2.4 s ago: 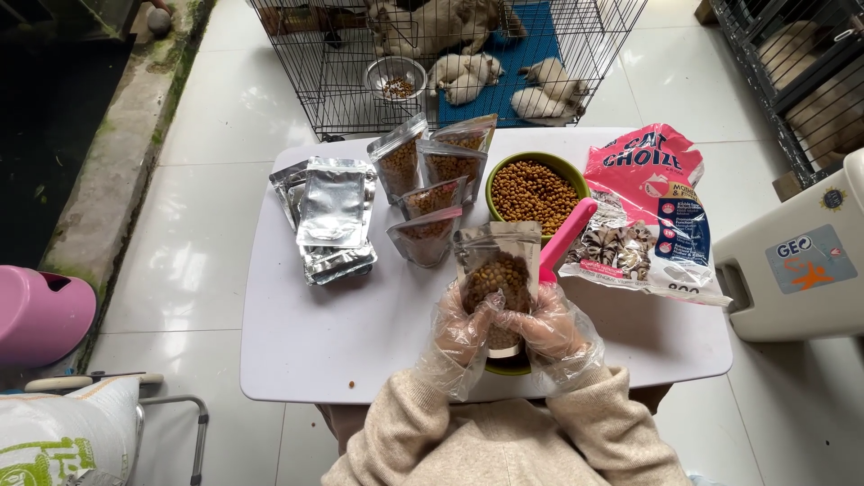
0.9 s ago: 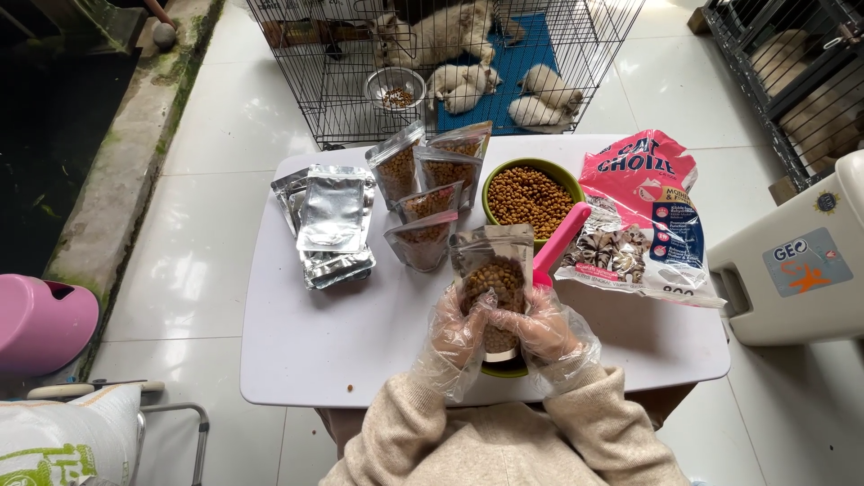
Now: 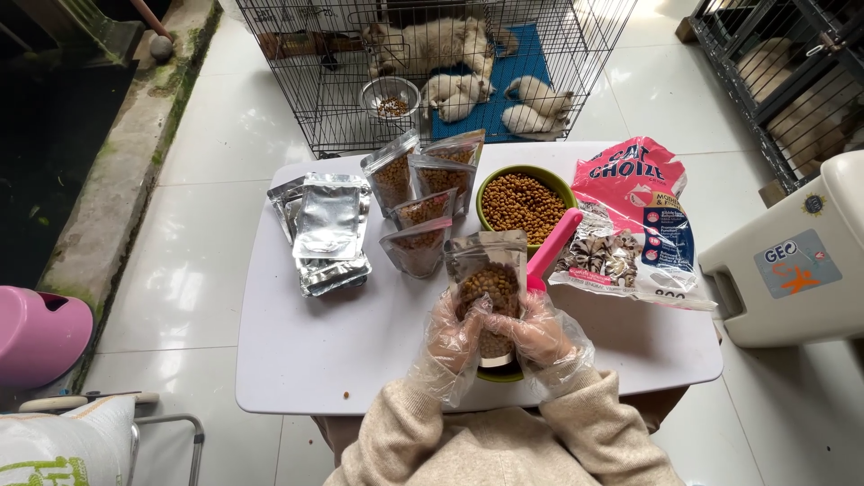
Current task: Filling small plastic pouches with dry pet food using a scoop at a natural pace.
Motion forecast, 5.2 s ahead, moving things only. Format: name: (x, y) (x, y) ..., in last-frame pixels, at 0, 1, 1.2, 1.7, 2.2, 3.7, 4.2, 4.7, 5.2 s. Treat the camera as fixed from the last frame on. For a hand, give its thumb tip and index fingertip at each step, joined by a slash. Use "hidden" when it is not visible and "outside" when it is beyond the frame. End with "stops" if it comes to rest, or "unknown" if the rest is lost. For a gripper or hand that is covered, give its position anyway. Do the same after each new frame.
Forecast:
clear foil pouch of kibble: (489, 293) (488, 292) (489, 292) (510, 275) (500, 287) (507, 287) (485, 284) (477, 280) (496, 275)
left hand: (511, 307)/(504, 285) (511, 308)/(499, 289) (511, 308)/(499, 289) (513, 314)/(497, 293) (504, 318)/(496, 300) (506, 342)/(501, 297) (508, 335)/(497, 295) (514, 316)/(500, 282) (518, 304)/(502, 276)
right hand: (469, 324)/(476, 293) (471, 323)/(477, 292) (473, 323)/(479, 293) (497, 286)/(496, 271) (490, 287)/(502, 273) (501, 290)/(504, 270) (463, 331)/(463, 306) (465, 333)/(461, 300) (453, 307)/(470, 277)

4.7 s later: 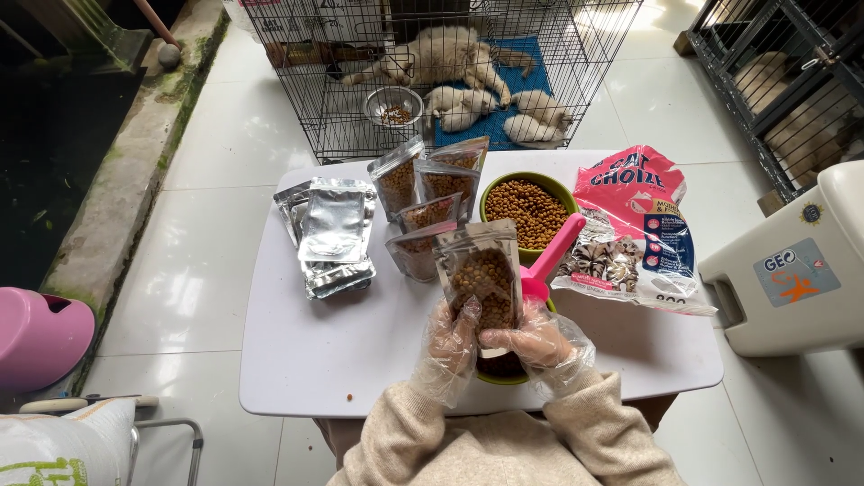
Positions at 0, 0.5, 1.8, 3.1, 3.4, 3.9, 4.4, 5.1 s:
clear foil pouch of kibble: (482, 285) (502, 279) (502, 300) (497, 307) (496, 303) (504, 295) (499, 298) (497, 300)
left hand: (519, 321)/(505, 287) (523, 308)/(507, 280) (508, 304)/(509, 296) (481, 301)/(481, 286) (475, 305)/(475, 289) (476, 295)/(486, 288) (475, 296)/(484, 295) (467, 301)/(472, 292)
right hand: (470, 337)/(466, 304) (459, 311)/(475, 281) (484, 302)/(492, 278) (503, 296)/(513, 281) (519, 282)/(519, 281) (527, 286)/(518, 289) (519, 289)/(515, 293) (521, 292)/(510, 283)

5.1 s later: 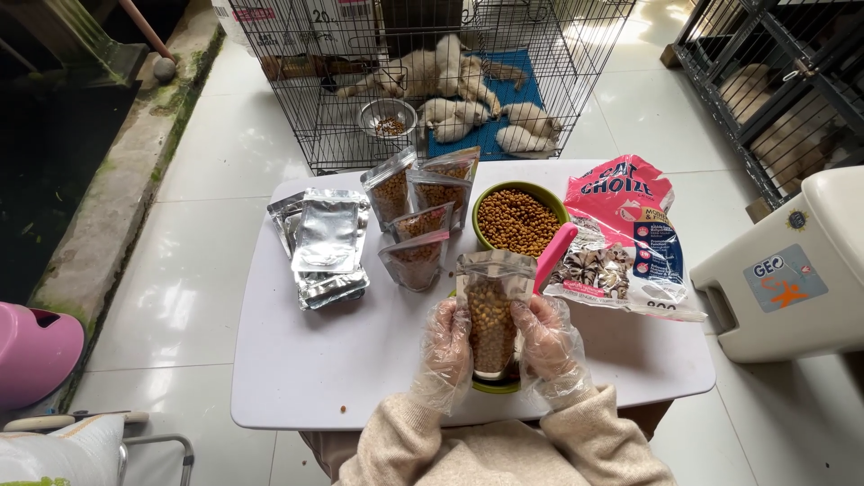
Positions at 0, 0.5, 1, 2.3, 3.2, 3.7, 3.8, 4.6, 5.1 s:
clear foil pouch of kibble: (493, 312) (494, 313) (495, 313) (497, 312) (492, 308) (509, 308) (505, 310) (478, 316) (439, 335)
left hand: (463, 313)/(468, 304) (463, 314)/(470, 304) (463, 311)/(473, 305) (468, 315)/(475, 303) (464, 310)/(476, 309) (462, 316)/(473, 327) (455, 314)/(468, 325) (447, 323)/(458, 305) (414, 336)/(452, 285)
right hand: (516, 304)/(505, 294) (516, 303)/(508, 295) (517, 304)/(506, 296) (482, 338)/(492, 310) (469, 343)/(477, 315) (468, 345)/(480, 341) (475, 347)/(486, 344) (483, 346)/(471, 326) (465, 350)/(444, 331)

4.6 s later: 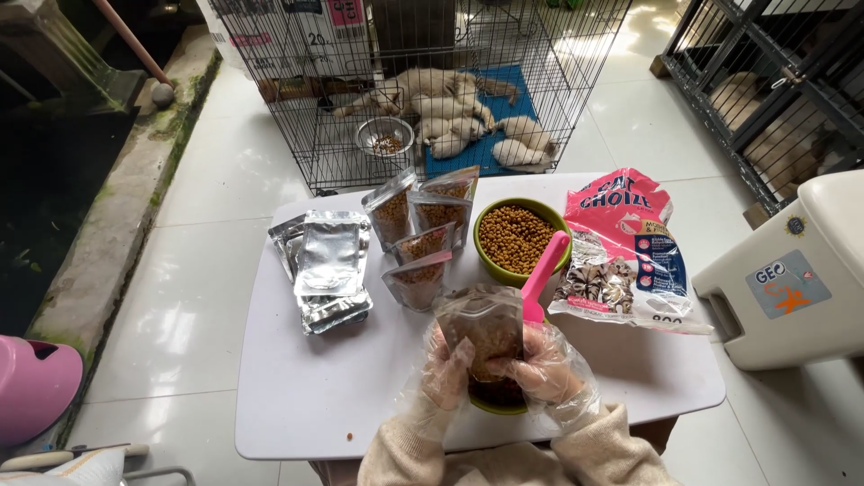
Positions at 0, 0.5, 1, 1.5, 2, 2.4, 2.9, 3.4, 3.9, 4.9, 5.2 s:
clear foil pouch of kibble: (483, 332) (446, 354) (393, 351) (425, 354) (442, 359) (457, 367) (462, 361) (472, 360) (472, 350) (475, 358) (474, 358)
pink plastic scoop: (533, 289) (533, 289) (533, 289) (515, 290) (552, 303) (530, 319) (551, 315) (584, 301) (581, 295) (580, 306) (571, 301)
left hand: (452, 339)/(462, 320) (421, 356)/(456, 302) (385, 369)/(404, 305) (455, 388)/(448, 340) (469, 377)/(470, 332) (493, 392)/(472, 333) (498, 390)/(481, 334) (494, 381)/(479, 336) (491, 362)/(496, 345) stops
right hand: (490, 363)/(478, 344) (472, 370)/(450, 350) (540, 301)/(535, 295) (529, 268)/(529, 250) (570, 266)/(584, 264) (554, 280)/(564, 282) (602, 279)/(596, 291) (659, 253)/(646, 263) (661, 234)/(644, 261) (660, 254)/(664, 255) (621, 252)/(634, 257)

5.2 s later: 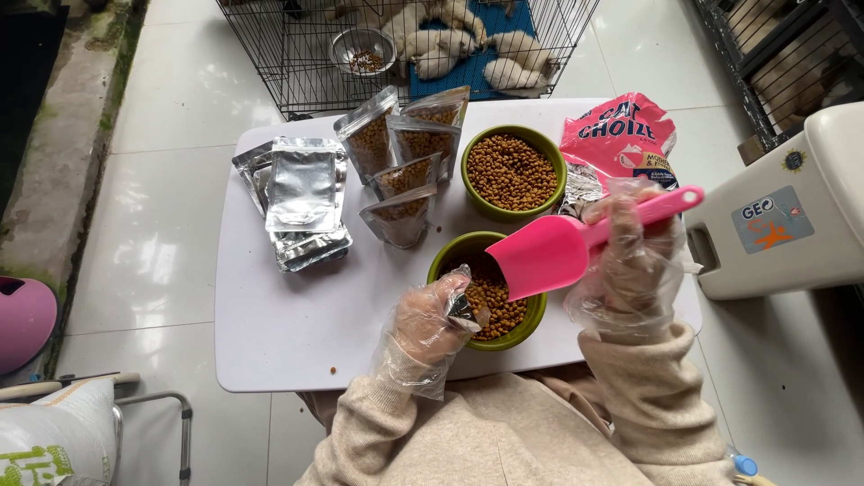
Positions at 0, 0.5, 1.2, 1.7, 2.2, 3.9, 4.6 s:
clear foil pouch of kibble: (459, 306) (462, 304) (460, 304) (461, 304) (391, 336) (489, 264) (483, 260)
pink plastic scoop: (567, 248) (524, 272) (573, 249) (582, 257) (518, 273) (537, 223) (537, 223)
left hand: (476, 317)/(486, 288) (490, 314)/(476, 289) (481, 330)/(475, 289) (475, 330)/(469, 287) (400, 350)/(418, 281) (495, 295)/(489, 265) (500, 270)/(480, 245)
right hand: (624, 193)/(637, 199) (568, 228)/(565, 239) (667, 207)/(647, 221) (664, 217)/(663, 214) (568, 217)/(566, 214) (467, 294)/(467, 274) (459, 309)/(472, 257)

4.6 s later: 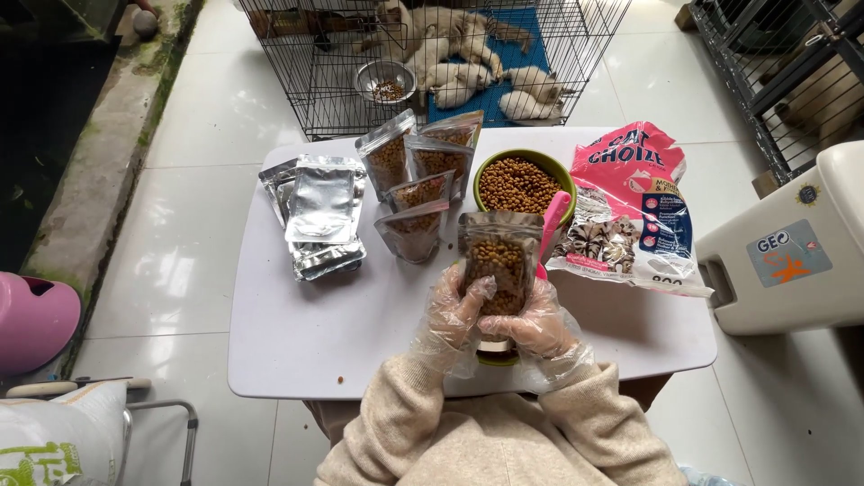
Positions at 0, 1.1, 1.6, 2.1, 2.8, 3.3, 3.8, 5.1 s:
clear foil pouch of kibble: (498, 274) (498, 280) (501, 284) (501, 284) (510, 287) (506, 297) (499, 298) (458, 315)
left hand: (515, 284)/(496, 260) (498, 271)/(504, 258) (492, 271)/(503, 255) (489, 270)/(504, 252) (478, 273)/(501, 251) stops
right hand: (473, 321)/(488, 271) (472, 300)/(474, 275) (491, 272)/(486, 261) (534, 291)/(519, 274) (495, 284)/(495, 269) (514, 314)/(507, 254) (515, 309)/(497, 267) (494, 317)/(475, 307)

